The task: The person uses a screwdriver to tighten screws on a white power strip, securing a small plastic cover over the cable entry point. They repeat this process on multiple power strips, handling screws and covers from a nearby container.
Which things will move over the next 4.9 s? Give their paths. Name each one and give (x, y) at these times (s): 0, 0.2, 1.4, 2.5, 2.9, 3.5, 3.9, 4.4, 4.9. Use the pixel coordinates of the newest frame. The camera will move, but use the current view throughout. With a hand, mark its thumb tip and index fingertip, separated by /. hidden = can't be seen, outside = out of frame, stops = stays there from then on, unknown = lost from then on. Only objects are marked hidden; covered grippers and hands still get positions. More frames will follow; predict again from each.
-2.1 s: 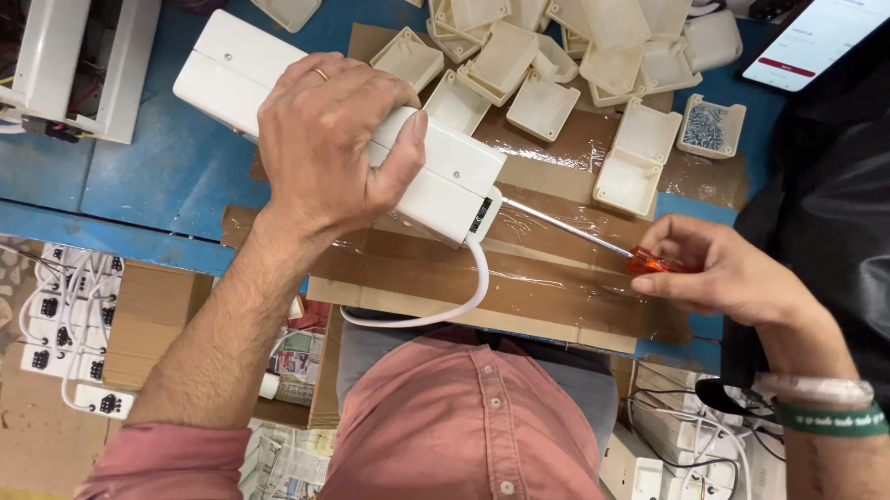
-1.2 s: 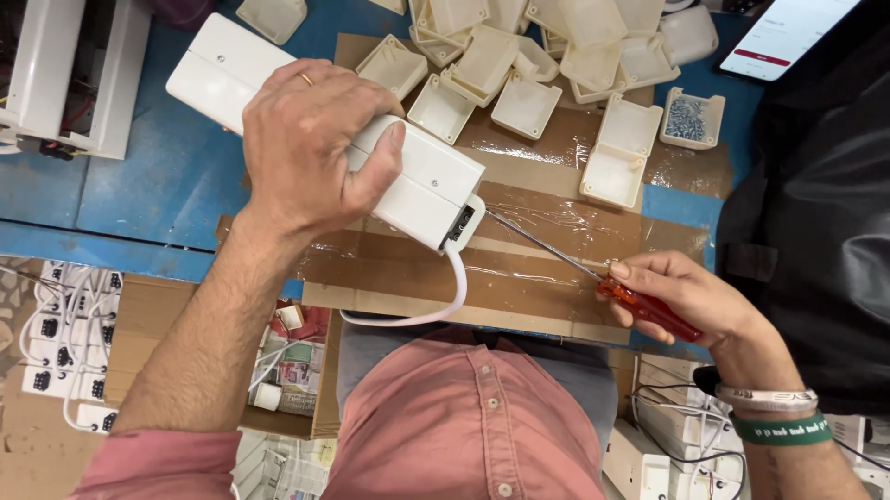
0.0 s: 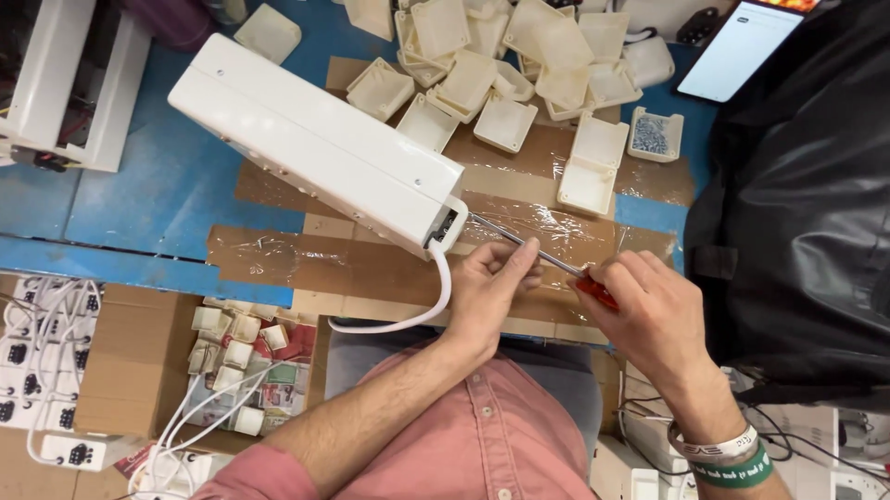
red-handled screwdriver: (567, 269) (567, 269) (578, 270) (581, 265) (588, 273) (567, 283) (566, 278) (569, 277) (561, 275)
left hand: (528, 248)/(528, 256) (523, 242)/(521, 252) (507, 233)/(526, 233) (498, 227)/(523, 225) (533, 279)/(523, 273) (509, 310)/(435, 229) (497, 310)/(435, 230) stops
right hand: (582, 288)/(607, 286) (585, 289)/(609, 285) (617, 302)/(618, 279) (612, 300)/(629, 273) (632, 298)/(626, 278) (612, 305)/(602, 300) (595, 301)/(592, 289) (605, 297)/(604, 313) (577, 303)/(586, 280)

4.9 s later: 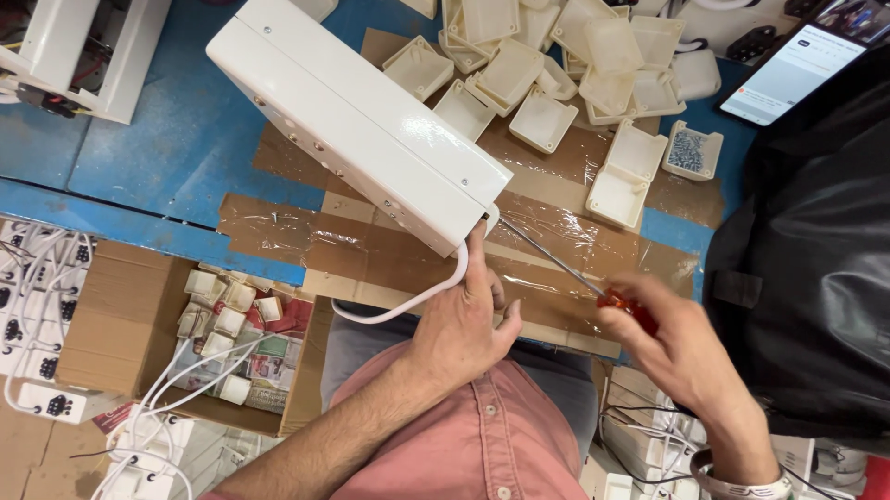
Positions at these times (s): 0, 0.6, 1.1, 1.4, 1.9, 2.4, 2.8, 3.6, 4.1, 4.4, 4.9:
white power strip with cable: (359, 122) (356, 125) (386, 119) (393, 127) (375, 125) (370, 129) (360, 131) (352, 127) (372, 125) stops
red-handled screwdriver: (587, 283) (586, 282) (584, 307) (595, 309) (579, 323) (578, 325) (581, 329) (597, 313) (585, 311) (578, 305) (581, 303)
left hand: (514, 307)/(469, 221) (516, 312)/(466, 221) (494, 279)/(522, 243) (514, 211)/(536, 146) (486, 222)/(498, 196) (487, 226)/(508, 194) (488, 223)/(510, 195) (493, 205)/(515, 187) (557, 293)/(556, 286) (538, 263)/(548, 269) (538, 258)/(552, 268)
right hand: (601, 313)/(611, 291) (587, 311)/(612, 284) (612, 332)/(597, 324) (618, 336)/(605, 324) (612, 339)/(588, 327) (602, 352)/(590, 336) (616, 332)/(586, 357) (605, 336)/(624, 319) (598, 344)/(618, 327) (643, 340)/(601, 340) (607, 352)/(625, 327)

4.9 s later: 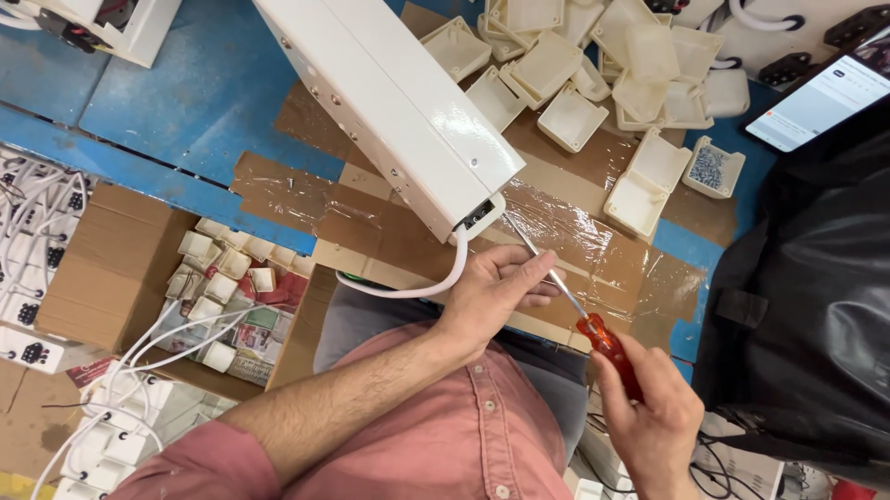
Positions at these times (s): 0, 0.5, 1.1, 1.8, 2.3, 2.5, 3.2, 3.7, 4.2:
white power strip with cable: (389, 100) (389, 100) (389, 100) (391, 116) (393, 116) (394, 115) (396, 117) (391, 117) (388, 117)
left hand: (542, 256)/(553, 268) (540, 253)/(561, 251) (537, 276)/(534, 252) (516, 310)/(468, 211) (513, 311)/(469, 213) (509, 308)/(470, 213) stops
right hand: (596, 356)/(617, 334) (625, 356)/(618, 339) (618, 350)/(610, 335) (607, 337)/(611, 307) (613, 324)/(596, 325) (604, 330)/(611, 313) (588, 330)/(604, 321) (597, 328)/(606, 314) (602, 328)/(596, 319)

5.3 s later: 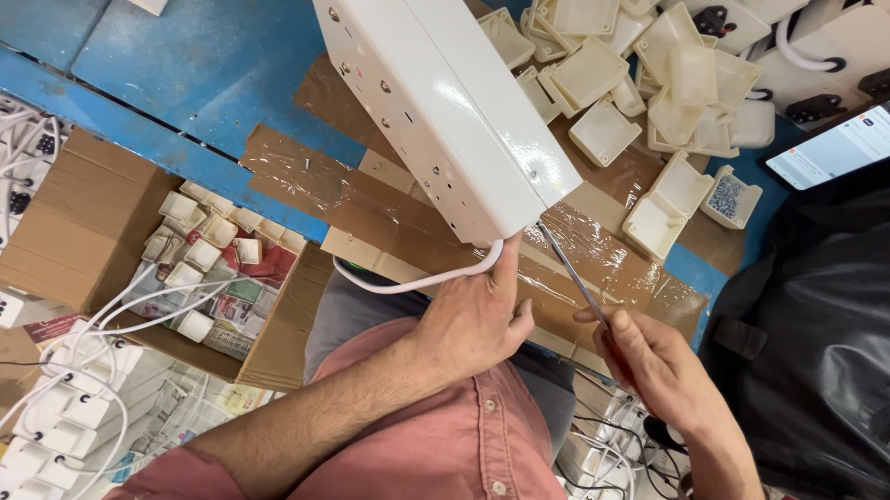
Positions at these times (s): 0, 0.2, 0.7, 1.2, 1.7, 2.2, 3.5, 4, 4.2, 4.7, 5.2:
white power strip with cable: (442, 101) (442, 101) (440, 101) (433, 73) (433, 73) (491, 73) (486, 63) (485, 64) stops
red-handled screwdriver: (595, 308) (596, 314) (595, 312) (586, 308) (577, 307) (593, 316) (609, 314) (594, 316) (599, 313) (590, 321) (581, 317)
left hand: (526, 307)/(510, 215) (526, 307)/(512, 217) (525, 308)/(509, 216) (546, 305)/(533, 250) (552, 255)/(556, 266) (579, 321)/(535, 206) (554, 315)/(536, 209) (551, 312)/(534, 207) (551, 314)/(535, 206) (550, 315)/(535, 210) (544, 310)/(532, 209)
right hand: (616, 318)/(586, 321) (597, 313)/(580, 317) (586, 312)/(589, 309) (577, 310)/(579, 308) (617, 354)/(587, 338) (643, 340)/(606, 348) (620, 348)/(630, 341) (625, 341)/(604, 344) (617, 346)/(616, 332) (614, 352)/(605, 346) (624, 347)/(604, 343)

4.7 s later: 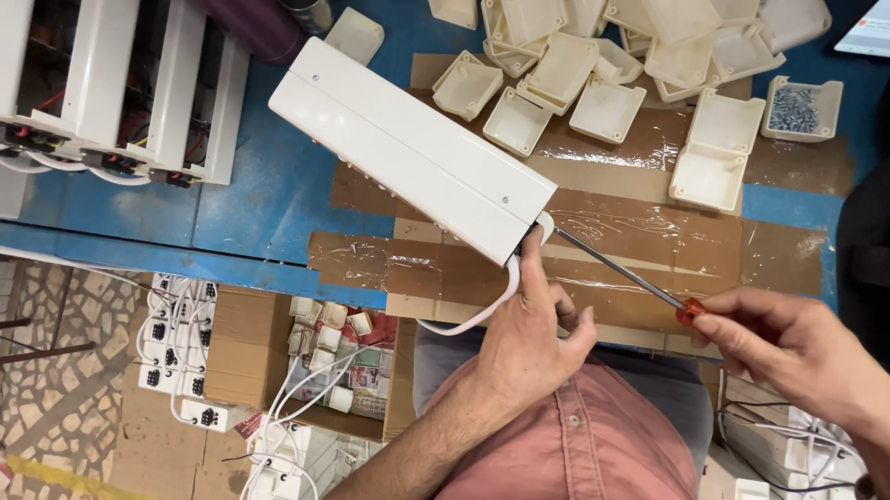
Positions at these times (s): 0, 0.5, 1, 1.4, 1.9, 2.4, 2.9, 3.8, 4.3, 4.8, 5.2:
white power strip with cable: (413, 150) (410, 150) (406, 149) (405, 150) (407, 146) (410, 145) (432, 153) (396, 141) (390, 142) (390, 134) (375, 130)
red-handled screwdriver: (670, 300) (661, 299) (662, 304) (660, 296) (625, 347) (575, 350) (609, 316) (605, 327) (607, 320) (610, 325) (592, 315)
left hand: (585, 316)/(526, 228) (580, 313)/(523, 228) (576, 313)/(520, 225) (576, 313)/(520, 226) (545, 342)/(494, 256) (530, 331)/(505, 242) (519, 259)/(566, 201) (481, 242)/(530, 160) (484, 250)/(526, 165) (486, 226)/(528, 157) (466, 232)/(512, 141)
right hand: (709, 326)/(702, 322) (723, 317)/(702, 318) (722, 293)/(692, 340) (680, 326)/(706, 318) (648, 378)/(638, 369) (600, 380)/(587, 373) (629, 342)/(623, 333) (614, 356)/(629, 326) (628, 349)/(638, 323) (629, 343)/(626, 355) (603, 339)/(621, 312)

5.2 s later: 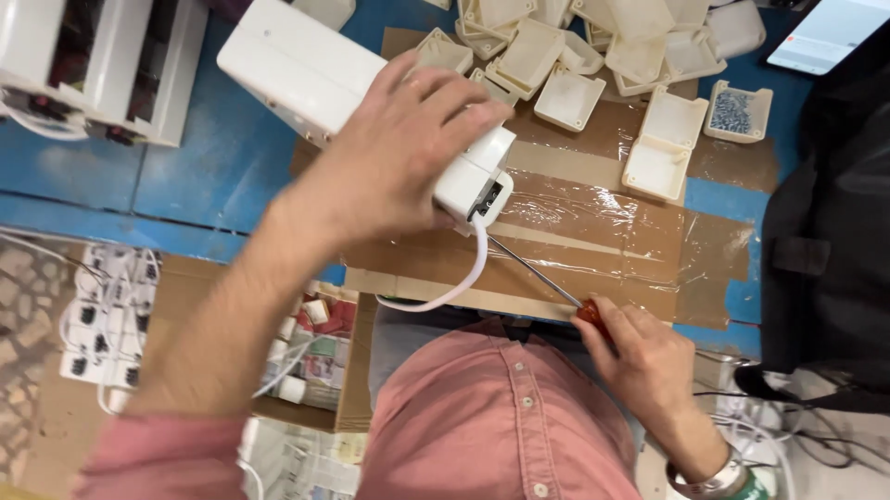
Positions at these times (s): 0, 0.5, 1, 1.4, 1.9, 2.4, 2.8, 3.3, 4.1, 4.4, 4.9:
white power strip with cable: (364, 111) (367, 139) (367, 139) (360, 122) (359, 120) (416, 194) (385, 211) (396, 204) (438, 159) (411, 144) (397, 151)
red-handled screwdriver: (570, 299) (587, 314) (582, 313) (574, 315) (572, 317) (635, 386) (640, 391) (636, 387) (648, 356) (635, 362) (646, 355)
left hand: (450, 204)/(501, 110) (480, 257)/(486, 261) (575, 382)/(569, 365) (521, 161)/(499, 137) (455, 237)/(510, 123) (539, 279)/(602, 210) (585, 275)/(580, 216) (576, 250)/(578, 215) (570, 212)/(551, 197) (559, 210)/(554, 190) (560, 213)/(556, 186)
right hand: (580, 323)/(598, 296) (590, 343)/(606, 314) (626, 334)/(601, 364) (621, 345)/(605, 363) (600, 356)/(607, 331) (666, 402)/(644, 407) (664, 412)/(652, 428) (658, 415)/(675, 393) (664, 380)/(679, 358) (676, 391)/(656, 377) (670, 382)/(673, 363)

